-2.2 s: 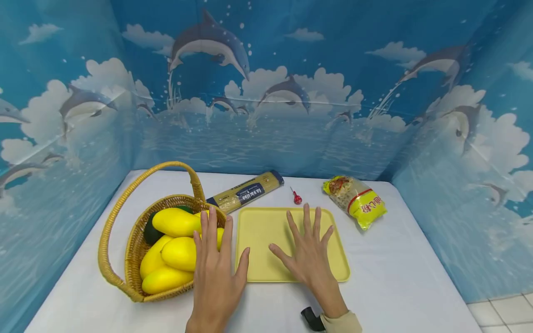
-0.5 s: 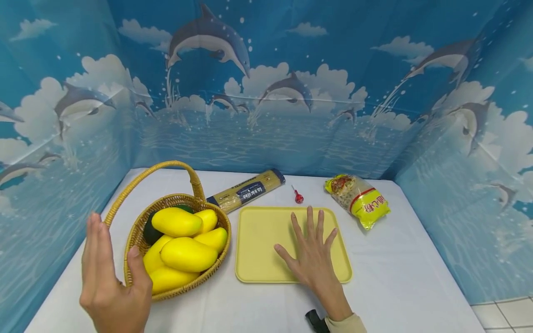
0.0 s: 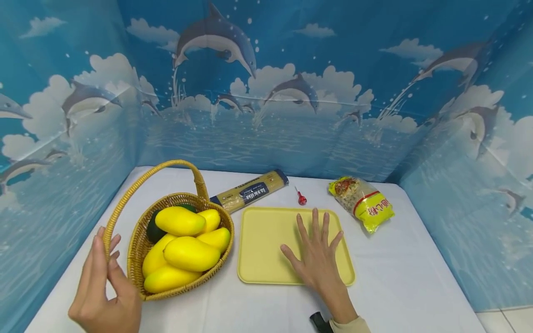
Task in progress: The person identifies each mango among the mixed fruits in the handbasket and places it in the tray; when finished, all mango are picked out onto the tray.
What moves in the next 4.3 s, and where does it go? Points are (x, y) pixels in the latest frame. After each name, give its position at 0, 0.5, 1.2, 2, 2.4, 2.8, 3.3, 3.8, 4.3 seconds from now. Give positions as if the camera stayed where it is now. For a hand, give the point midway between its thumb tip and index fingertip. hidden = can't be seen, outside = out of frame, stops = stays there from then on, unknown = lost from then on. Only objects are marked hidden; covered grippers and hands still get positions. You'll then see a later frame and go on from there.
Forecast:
left hand: (112, 244) (115, 262) (117, 269) (121, 270) stops
right hand: (299, 231) (303, 232) (295, 231) (265, 229) (251, 225) (228, 227) (200, 223) (196, 218) (193, 220)

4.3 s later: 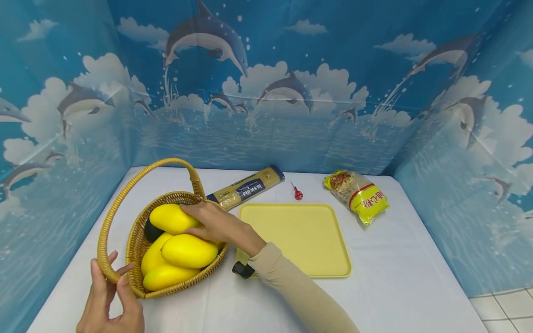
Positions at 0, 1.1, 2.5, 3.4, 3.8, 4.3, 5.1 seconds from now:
yellow mango: (174, 218) (217, 208) (261, 214) (260, 208) stops
right hand: (190, 218) (237, 211) (280, 214) (278, 208) (279, 208) (276, 204) (249, 213)

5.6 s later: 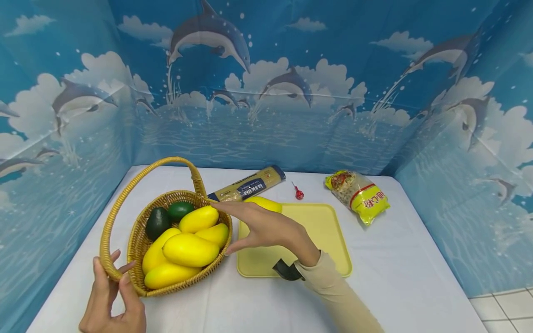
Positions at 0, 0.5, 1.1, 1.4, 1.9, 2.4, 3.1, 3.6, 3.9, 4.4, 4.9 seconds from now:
yellow mango: (191, 250) (191, 250) (190, 250) (189, 249) (187, 250) (188, 250) (229, 229) (261, 223) (265, 223) (265, 228) (264, 231)
right hand: (226, 228) (201, 241) (193, 254) (193, 253) (193, 253) (194, 255) (238, 231) (270, 225) (275, 226) (276, 230) (275, 231)

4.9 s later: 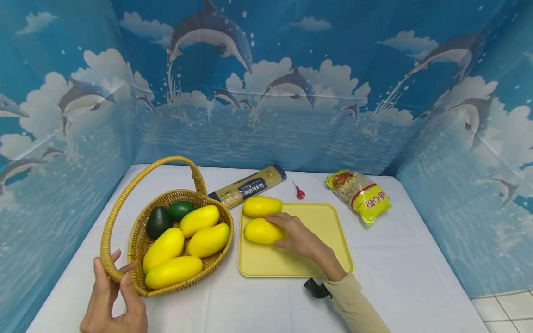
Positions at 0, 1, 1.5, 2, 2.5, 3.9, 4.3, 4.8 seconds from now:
right hand: (276, 231) (279, 230) (279, 225) (266, 224) (245, 224) (180, 235) (176, 242) (175, 241)

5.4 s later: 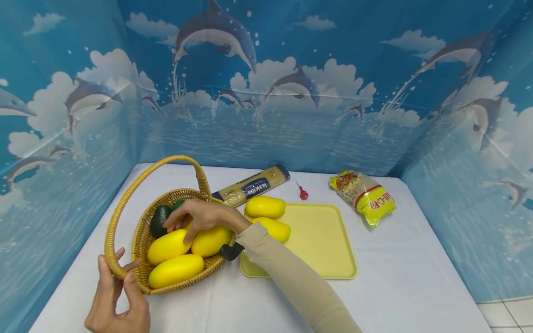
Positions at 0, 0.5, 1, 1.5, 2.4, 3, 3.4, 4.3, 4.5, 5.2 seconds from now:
yellow mango: (170, 246) (170, 246) (168, 242) (180, 231) (230, 232) (257, 244) (266, 252) (264, 256) (265, 257) (260, 262)
right hand: (181, 236) (183, 239) (183, 233) (202, 219) (253, 226) (280, 240) (287, 250) (288, 251) (289, 251) (299, 245)

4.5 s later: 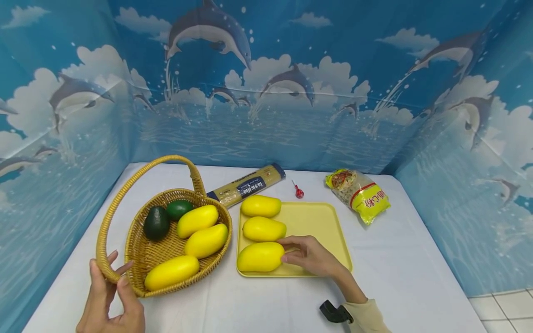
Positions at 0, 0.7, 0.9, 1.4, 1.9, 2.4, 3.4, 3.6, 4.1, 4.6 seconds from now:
yellow mango: (198, 220) (198, 220) (198, 220) (198, 220) (198, 220) (198, 220) (195, 229) (195, 230) (194, 229) (188, 223)
right hand: (286, 251) (295, 244) (296, 236) (268, 235) (221, 232) (194, 222) (192, 226) (195, 230) (194, 227) (188, 220)

